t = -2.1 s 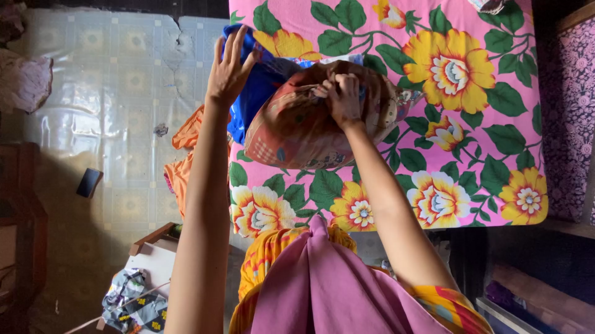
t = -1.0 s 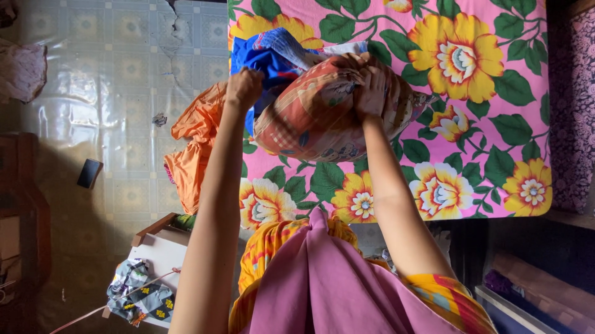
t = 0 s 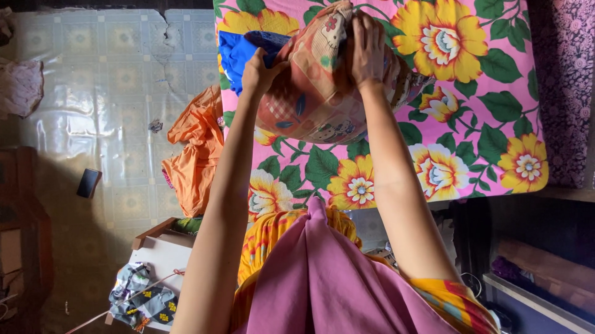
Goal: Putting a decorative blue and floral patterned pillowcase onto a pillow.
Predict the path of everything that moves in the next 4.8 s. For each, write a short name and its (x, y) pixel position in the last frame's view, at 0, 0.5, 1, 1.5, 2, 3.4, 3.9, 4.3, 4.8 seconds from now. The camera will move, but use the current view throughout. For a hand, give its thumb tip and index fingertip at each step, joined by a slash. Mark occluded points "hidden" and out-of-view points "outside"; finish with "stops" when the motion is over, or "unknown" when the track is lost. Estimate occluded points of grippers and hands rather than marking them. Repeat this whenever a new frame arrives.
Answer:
brown patterned pillow: (330, 82) (338, 77) (344, 76) (342, 86) (341, 98) (335, 96) (328, 98) (321, 114) (317, 112)
blue floral pillowcase: (246, 56) (251, 52) (256, 49) (266, 46) (287, 46) (276, 49) (275, 46) (290, 50) (279, 50)
left hand: (287, 64)/(265, 54) (291, 60)/(270, 47) (289, 60)/(271, 56) (282, 67)/(266, 53) (276, 57)/(283, 46) (284, 83)/(269, 69) (282, 69)/(274, 60) (289, 71)/(283, 74) (279, 70)/(281, 59)
right hand: (362, 41)/(357, 15) (314, 43)/(307, 28) (294, 54)/(310, 26) (320, 54)/(329, 48) (316, 71)/(326, 64) (304, 92)/(314, 59) (320, 76)/(333, 53) (307, 104)/(302, 76) (308, 77)/(309, 65)

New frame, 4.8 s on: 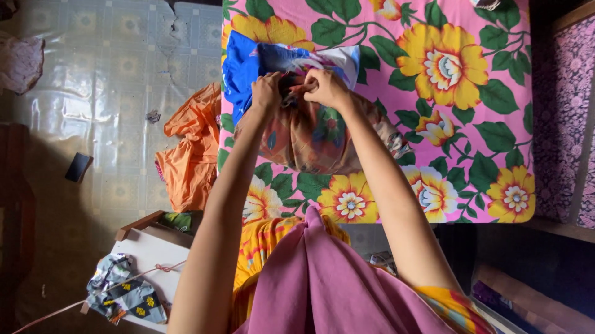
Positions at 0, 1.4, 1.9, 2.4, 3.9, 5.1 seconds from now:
brown patterned pillow: (311, 130) (307, 135) (305, 139) (307, 142) (318, 137) (289, 115)
blue floral pillowcase: (279, 65) (277, 72) (275, 68) (280, 75) (292, 73) (276, 58)
left hand: (278, 84)/(281, 74) (279, 95)/(277, 89) (282, 104)/(284, 100) (288, 122)/(286, 104) (315, 106)/(310, 81) (249, 95)/(244, 91)
right hand: (305, 96)/(308, 84) (297, 93)/(301, 82) (296, 101)/(295, 90) (308, 98)/(311, 103) (332, 116)/(355, 90) (293, 91)/(305, 87)

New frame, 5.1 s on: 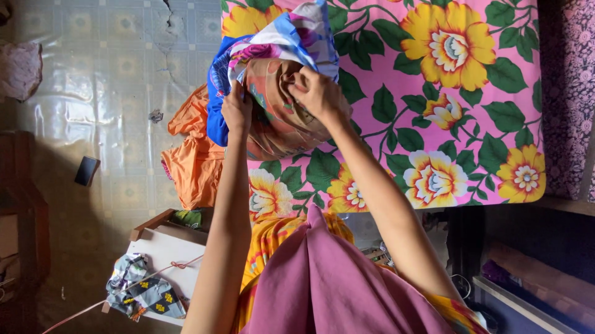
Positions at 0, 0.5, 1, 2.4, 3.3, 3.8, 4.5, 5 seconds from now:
brown patterned pillow: (286, 109) (284, 105) (284, 110) (284, 115) (284, 111) (285, 121) (286, 124) (279, 124)
blue floral pillowcase: (270, 51) (269, 45) (270, 45) (254, 53) (253, 49) (256, 55) (272, 59) (267, 60)
left hand: (245, 91)/(239, 87) (252, 73)/(251, 63) (261, 64)/(254, 57) (269, 74)/(266, 71) (274, 66)/(274, 59) (286, 112)/(283, 82) (292, 94)/(294, 80) (297, 105)/(296, 96)
right hand: (289, 85)/(301, 80) (303, 85)/(304, 67) (310, 92)/(309, 78) (295, 75)/(306, 63) (299, 67)/(305, 48) (314, 59)/(313, 50) (316, 97)/(317, 90) (313, 74)/(321, 70)

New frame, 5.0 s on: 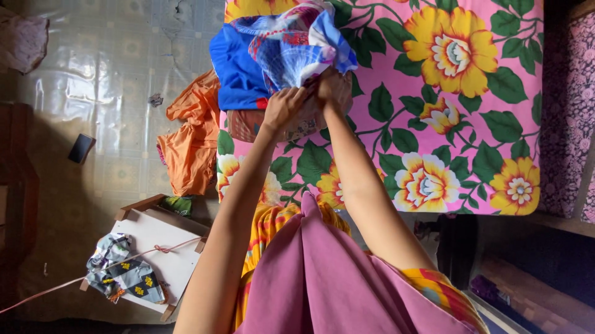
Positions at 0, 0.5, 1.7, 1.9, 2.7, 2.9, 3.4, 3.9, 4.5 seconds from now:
brown patterned pillow: (284, 119) (288, 113) (297, 104) (294, 123) (285, 129) (284, 124) (288, 127) (291, 131) (290, 126)
blue floral pillowcase: (277, 54) (279, 53) (293, 158) (293, 166) (283, 168) (284, 166) (285, 166) (285, 167) (287, 162)
left hand: (304, 102)/(303, 92) (266, 104)/(255, 89) (261, 31)/(255, 30) (262, 63)/(260, 57) (280, 84)/(262, 90) (282, 93)/(255, 78) (277, 91)/(272, 83) (291, 94)/(280, 84) (279, 88)/(269, 82)
right hand: (322, 72)/(330, 69) (329, 83)/(345, 69) (341, 59)/(355, 54) (334, 71)/(340, 67) (324, 71)/(332, 62) (317, 71)/(339, 57) (305, 86)/(310, 78) (314, 85)/(317, 83) (299, 83)/(312, 84)

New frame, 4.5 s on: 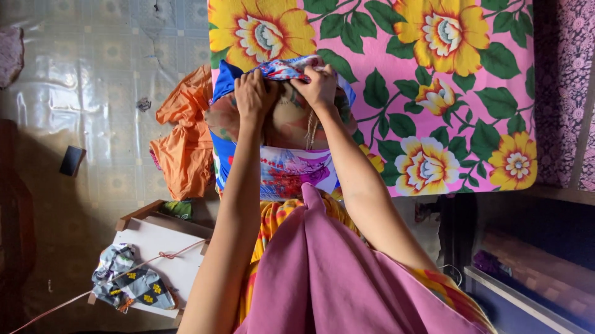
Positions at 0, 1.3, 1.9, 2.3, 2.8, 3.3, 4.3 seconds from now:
brown patterned pillow: (286, 119) (280, 95) (279, 109) (280, 111) (285, 96) (282, 55) (283, 63)
blue floral pillowcase: (286, 156) (283, 130) (280, 135) (281, 138) (285, 118) (282, 66) (279, 49)
left hand: (272, 81)/(261, 74) (245, 72)/(236, 67) (242, 96)/(239, 85) (235, 93)/(228, 87) (237, 64)/(233, 80) (232, 50)/(225, 33) (229, 47)/(197, 26)
right hand: (293, 73)/(306, 74) (293, 65)/(307, 63) (301, 76)/(314, 73) (310, 83)/(326, 78) (322, 70)/(331, 73) (317, 28)/(324, 27) (330, 46)/(338, 33)

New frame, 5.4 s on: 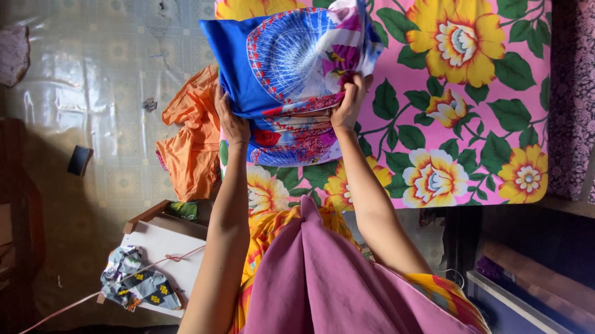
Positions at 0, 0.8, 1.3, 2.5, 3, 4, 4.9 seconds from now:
brown patterned pillow: (297, 119) (292, 123) (287, 104) hidden hidden hidden hidden
blue floral pillowcase: (290, 85) (282, 98) (286, 91) (287, 94) (284, 94) (286, 97) (338, 12)
left hand: (239, 102)/(225, 90) (223, 123)/(207, 110) (219, 92)/(209, 83) (228, 108)/(235, 93) (244, 112)/(237, 92) (213, 54)/(222, 56) outside
right hand: (337, 91)/(344, 82) (331, 92)/(340, 87) (357, 82)/(360, 77) (343, 91)/(340, 89) (335, 88)/(341, 83) (369, 36)/(368, 53) outside

